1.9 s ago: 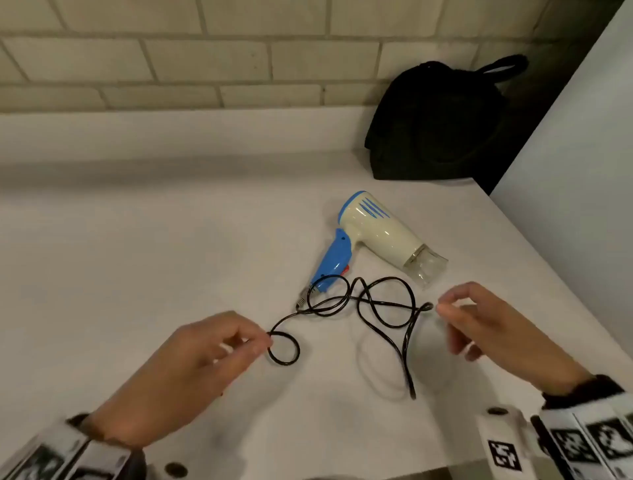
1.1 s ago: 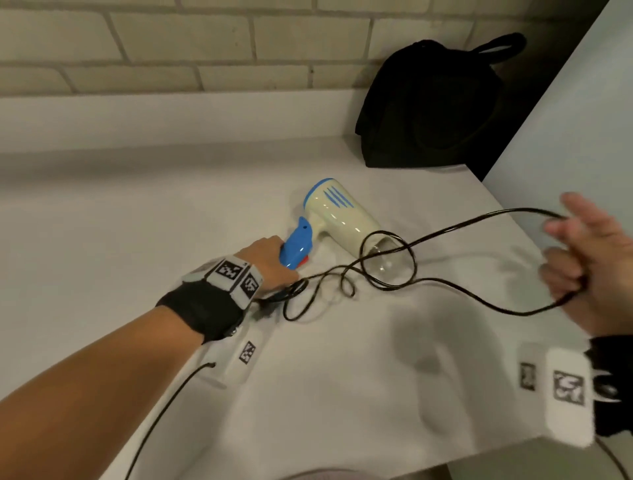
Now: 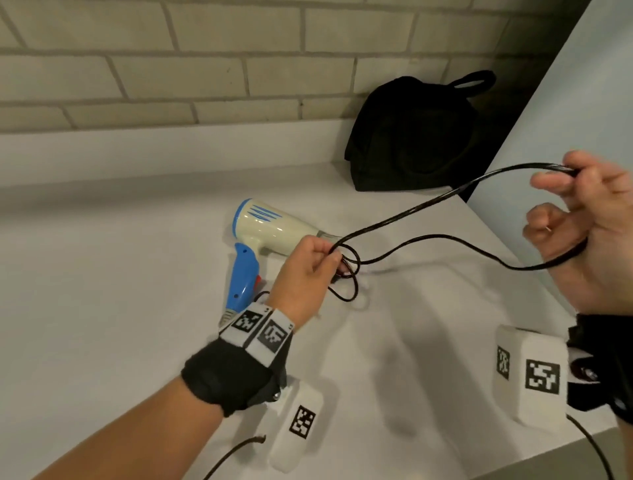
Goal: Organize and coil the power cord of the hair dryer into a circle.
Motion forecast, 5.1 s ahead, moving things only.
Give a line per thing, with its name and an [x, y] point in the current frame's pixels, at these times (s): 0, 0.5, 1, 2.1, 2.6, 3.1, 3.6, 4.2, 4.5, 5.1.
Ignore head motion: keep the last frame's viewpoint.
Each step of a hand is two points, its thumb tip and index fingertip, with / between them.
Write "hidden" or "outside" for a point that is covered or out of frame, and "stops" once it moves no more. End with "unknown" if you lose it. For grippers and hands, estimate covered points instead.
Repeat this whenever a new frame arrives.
black power cord with plug: [415, 238] [358, 248] [389, 188] [394, 324] [334, 277] [360, 274] [338, 309] [272, 247] [362, 242] [346, 213]
left hand: [340, 251]/[344, 252] [286, 196]/[299, 196] [346, 146]/[372, 141] [297, 235]/[292, 254] [276, 299]/[283, 267] [197, 333]/[213, 326] [153, 315]/[173, 335] [114, 298]/[150, 310] [282, 309]/[308, 313] [274, 351]/[277, 380]
right hand: [589, 161]/[574, 155] [477, 226]/[476, 211] [341, 222]/[332, 178] [439, 214]/[412, 183] [345, 197]/[330, 214] [431, 223]/[418, 226] [424, 329]/[410, 275] [413, 239]/[385, 215] [281, 338]/[258, 301] [382, 175]/[358, 183]

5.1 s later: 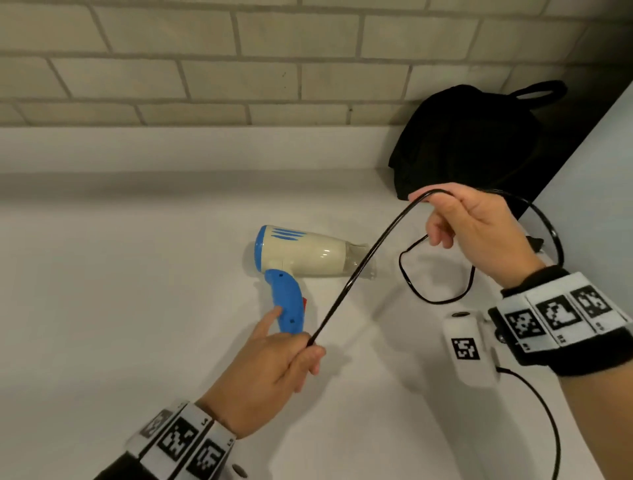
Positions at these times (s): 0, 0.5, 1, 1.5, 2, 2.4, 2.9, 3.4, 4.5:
black power cord with plug: [396, 223] [377, 274] [317, 217] [345, 276] [336, 283] [301, 290] [305, 297] [292, 279] [270, 260]
left hand: [315, 353]/[312, 381] [263, 421]/[268, 405] [259, 331]/[258, 356] [291, 237]/[304, 267] [304, 297]/[278, 344] [267, 278]/[235, 328] [292, 306]/[269, 358] [295, 284]/[275, 342] [302, 258]/[308, 313]
right hand: [436, 187]/[409, 193] [397, 287]/[392, 281] [320, 250]/[324, 246] [322, 320]/[297, 313] [322, 307]/[338, 314] [283, 298]/[259, 237] [321, 302]/[315, 299] [286, 246]/[267, 246] [278, 327]/[280, 340]

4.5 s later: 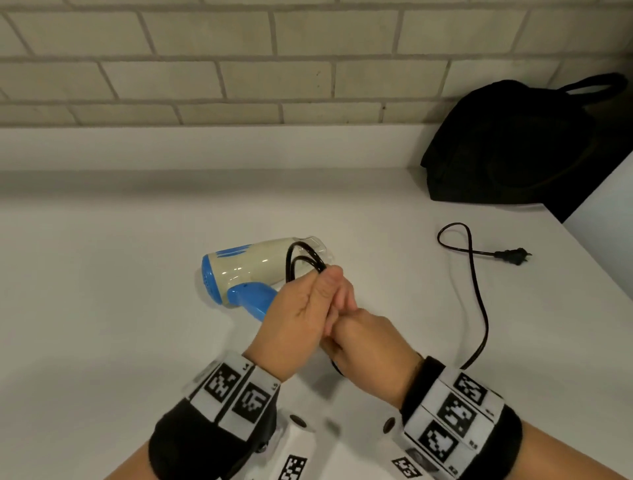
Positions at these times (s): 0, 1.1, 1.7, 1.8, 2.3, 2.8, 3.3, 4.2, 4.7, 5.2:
black power cord with plug: [309, 259] [335, 313] [337, 312] [327, 302] [307, 261] [326, 289] [368, 287] [338, 216] [302, 284] [313, 296]
left hand: [345, 258]/[348, 314] [354, 314]/[336, 335] [307, 271]/[291, 311] [291, 261]/[278, 305] [266, 239]/[282, 285] [348, 309]/[337, 331] [319, 313]/[280, 322] [261, 275]/[238, 316] [292, 259]/[274, 317] [312, 274]/[288, 335]
right hand: [314, 326]/[315, 339] [333, 309]/[338, 318] [327, 316]/[323, 309] [334, 302]/[333, 298] [317, 296]/[309, 306] [325, 350]/[308, 350] [433, 268]/[423, 268] [487, 239]/[499, 244] [339, 272]/[323, 233] [297, 315]/[283, 255]

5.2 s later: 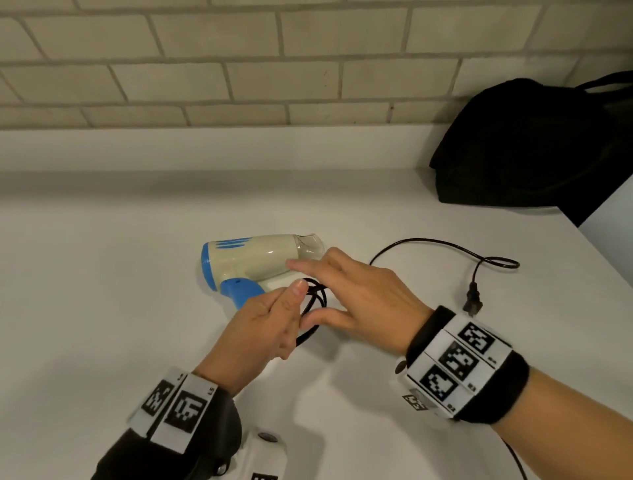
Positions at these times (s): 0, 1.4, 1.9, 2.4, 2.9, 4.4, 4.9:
black power cord with plug: [314, 302] [319, 273] [315, 300] [291, 298] [314, 305] [337, 299] [337, 297]
left hand: [312, 280]/[287, 342] [341, 296]/[329, 302] [334, 297]/[303, 335] [320, 317]/[297, 319] [303, 284]/[300, 346] [375, 320]/[344, 318] [359, 306]/[332, 332]
right hand: [297, 321]/[284, 259] [316, 332]/[327, 340] [385, 283]/[377, 287] [338, 263]/[325, 269] [308, 309]/[302, 302] [344, 368]/[335, 358] [344, 355]/[338, 335]

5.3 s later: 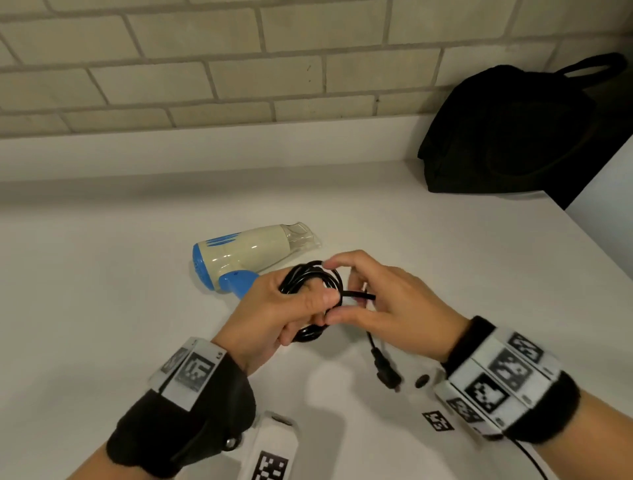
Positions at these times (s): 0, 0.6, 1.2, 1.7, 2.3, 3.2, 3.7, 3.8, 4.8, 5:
black power cord with plug: [311, 297] [292, 301] [271, 264] [304, 271] [316, 339] [300, 331] [316, 314] [318, 313] [310, 313] [307, 313]
left hand: [336, 295]/[315, 313] [255, 249]/[271, 284] [201, 221]/[260, 236] [340, 280]/[337, 289] [334, 349]/[308, 361] [310, 309]/[302, 314] [311, 297]/[300, 288] [309, 300]/[299, 289] [301, 322]/[297, 291] [302, 321]/[297, 295]
right hand: [319, 314]/[316, 263] [325, 292]/[334, 311] [317, 301]/[312, 320] [303, 350]/[299, 337] [349, 289]/[325, 301] [314, 316]/[300, 300] [316, 294]/[316, 289] [319, 293]/[318, 289] [310, 294]/[309, 278] [304, 292]/[303, 276]

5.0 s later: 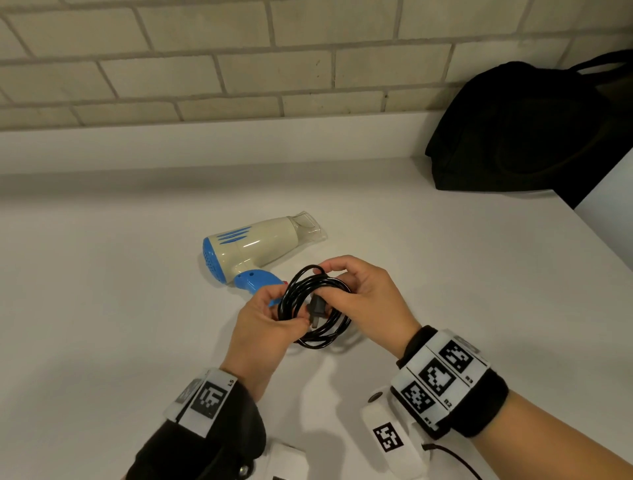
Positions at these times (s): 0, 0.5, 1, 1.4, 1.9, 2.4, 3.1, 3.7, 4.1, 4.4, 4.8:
black power cord with plug: [315, 308] [327, 291] [318, 326] [318, 305] [335, 294] [335, 289] [334, 309] [335, 318] [357, 325] [354, 329] [356, 342]
left hand: [310, 316]/[305, 290] [314, 295]/[309, 270] [316, 300]/[314, 259] [307, 274]/[319, 260] [317, 269]/[326, 246] [311, 253]/[323, 235] [309, 259]/[329, 248] [325, 265]/[340, 253] [341, 277]/[357, 282] [351, 281]/[367, 297] [360, 317]/[375, 302]
right hand: [312, 287]/[312, 271] [329, 270]/[326, 266] [314, 297]/[302, 319] [325, 318]/[331, 276] [344, 274]/[342, 294] [354, 271]/[342, 289] [360, 267]/[338, 297] [360, 341]/[334, 330] [362, 284]/[354, 277] [360, 236]/[361, 240] [337, 248]/[339, 269]

